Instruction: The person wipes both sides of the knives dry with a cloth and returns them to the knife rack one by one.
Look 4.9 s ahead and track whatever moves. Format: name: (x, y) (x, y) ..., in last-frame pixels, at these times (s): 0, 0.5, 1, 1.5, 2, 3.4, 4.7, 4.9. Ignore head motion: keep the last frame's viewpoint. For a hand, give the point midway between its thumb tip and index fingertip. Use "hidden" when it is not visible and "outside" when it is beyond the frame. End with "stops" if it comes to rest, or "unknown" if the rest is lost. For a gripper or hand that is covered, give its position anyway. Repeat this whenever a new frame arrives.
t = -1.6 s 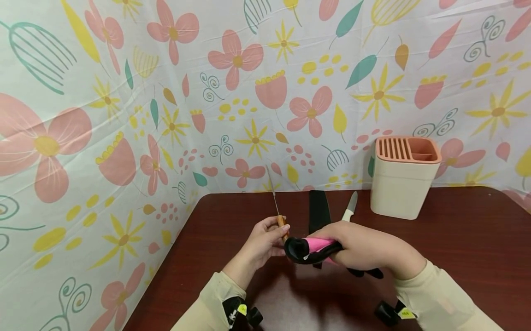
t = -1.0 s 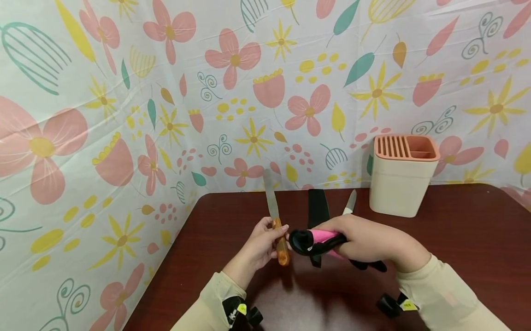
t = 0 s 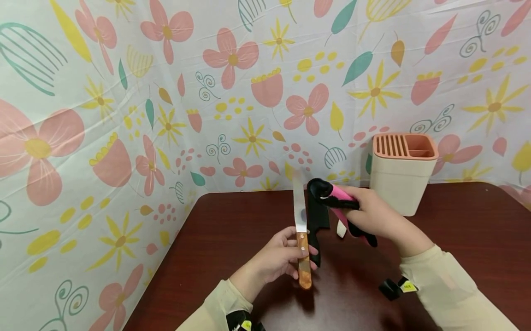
wooden-handled knife: (301, 226) (316, 237) (320, 239) (318, 240) (313, 238) (311, 240) (318, 240) (319, 240)
pink and black cloth: (342, 200) (347, 195) (344, 197) (337, 204) (331, 213) (329, 234) (338, 202) (337, 202)
left hand: (318, 242) (331, 257) (335, 261) (333, 258) (330, 254) (326, 250) (334, 256) (334, 256)
right hand: (345, 203) (351, 194) (351, 197) (346, 204) (340, 212) (339, 232) (343, 201) (341, 202)

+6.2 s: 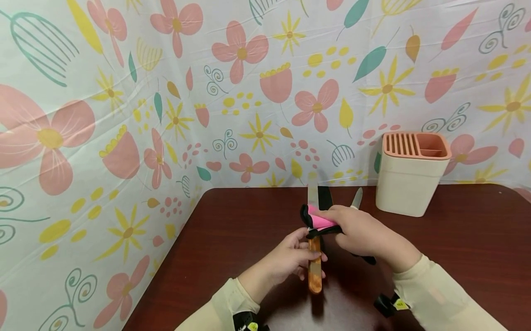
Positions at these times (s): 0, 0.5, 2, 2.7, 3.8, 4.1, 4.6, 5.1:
wooden-handled knife: (314, 238) (314, 243) (328, 241) (326, 240) (316, 242) (316, 242) (309, 232) (305, 237)
pink and black cloth: (327, 223) (328, 227) (346, 200) (340, 209) (329, 227) (329, 226) (326, 219) (321, 223)
left hand: (331, 242) (331, 243) (343, 260) (341, 261) (334, 245) (332, 243) (324, 234) (317, 230)
right hand: (337, 223) (339, 231) (354, 202) (347, 211) (337, 227) (336, 227) (331, 220) (325, 223)

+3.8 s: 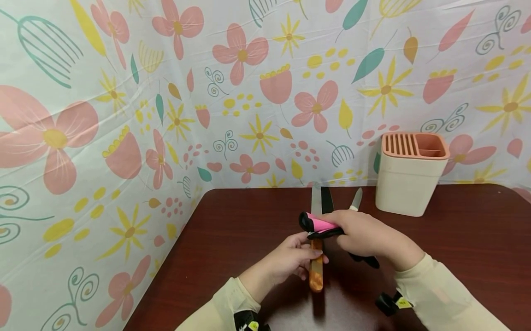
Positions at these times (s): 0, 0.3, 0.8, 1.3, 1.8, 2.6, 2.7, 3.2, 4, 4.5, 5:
wooden-handled knife: (316, 241) (316, 241) (309, 231) (305, 236) (301, 206) (297, 214) (297, 213) (296, 213) (301, 202) (302, 205) (298, 207)
pink and black cloth: (329, 226) (328, 225) (326, 219) (321, 223) (321, 227) (323, 244) (322, 245) (324, 247) (326, 218) (324, 222) (322, 225)
left hand: (334, 244) (332, 243) (323, 233) (317, 229) (314, 228) (307, 223) (306, 223) (306, 222) (317, 229) (317, 232) (313, 230)
right hand: (337, 227) (335, 227) (330, 220) (324, 222) (325, 226) (332, 248) (331, 249) (330, 247) (326, 219) (325, 223) (324, 226)

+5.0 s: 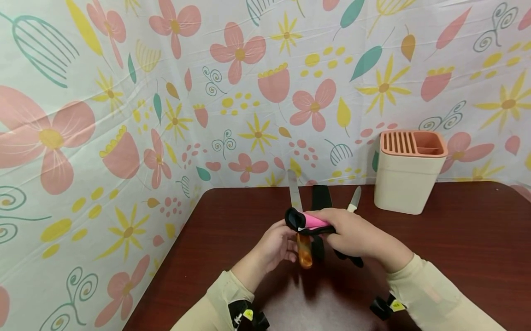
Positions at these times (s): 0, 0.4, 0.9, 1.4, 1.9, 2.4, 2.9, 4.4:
pink and black cloth: (321, 223) (321, 229) (322, 237) (322, 244) (324, 241) (326, 218) (318, 222) (320, 235)
left hand: (312, 228) (307, 227) (301, 222) (299, 221) (300, 221) (309, 225) (314, 229) (306, 222)
right hand: (323, 225) (324, 230) (328, 241) (327, 250) (329, 244) (325, 219) (319, 224) (325, 240)

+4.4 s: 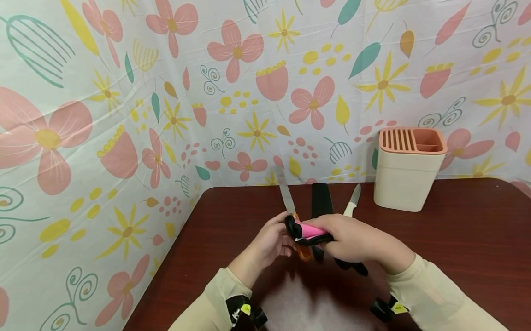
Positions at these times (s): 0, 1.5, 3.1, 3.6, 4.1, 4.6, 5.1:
wooden-handled knife: (291, 209) (283, 207) (279, 206) (281, 204) (280, 200) (288, 195) (286, 189)
pink and black cloth: (319, 234) (316, 246) hidden (469, 236) (470, 237) (526, 257) (526, 257)
left hand: (305, 221) (300, 217) (297, 217) (295, 215) (290, 212) (283, 205) (274, 179)
right hand: (324, 238) (318, 251) unknown

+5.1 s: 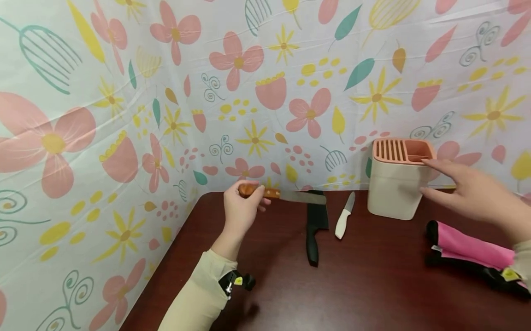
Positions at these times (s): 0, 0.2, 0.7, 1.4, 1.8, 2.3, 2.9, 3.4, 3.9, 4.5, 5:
wooden-handled knife: (283, 195) (288, 182) (305, 136) (362, 103) (371, 113) (381, 137) (382, 124) (381, 124) (380, 122) (375, 126) (376, 139)
left hand: (272, 185) (273, 167) (293, 106) (364, 64) (374, 77) (386, 106) (393, 127) (391, 125) (391, 124) (391, 124) (383, 132)
right hand: (430, 178) (419, 173) (409, 169) stops

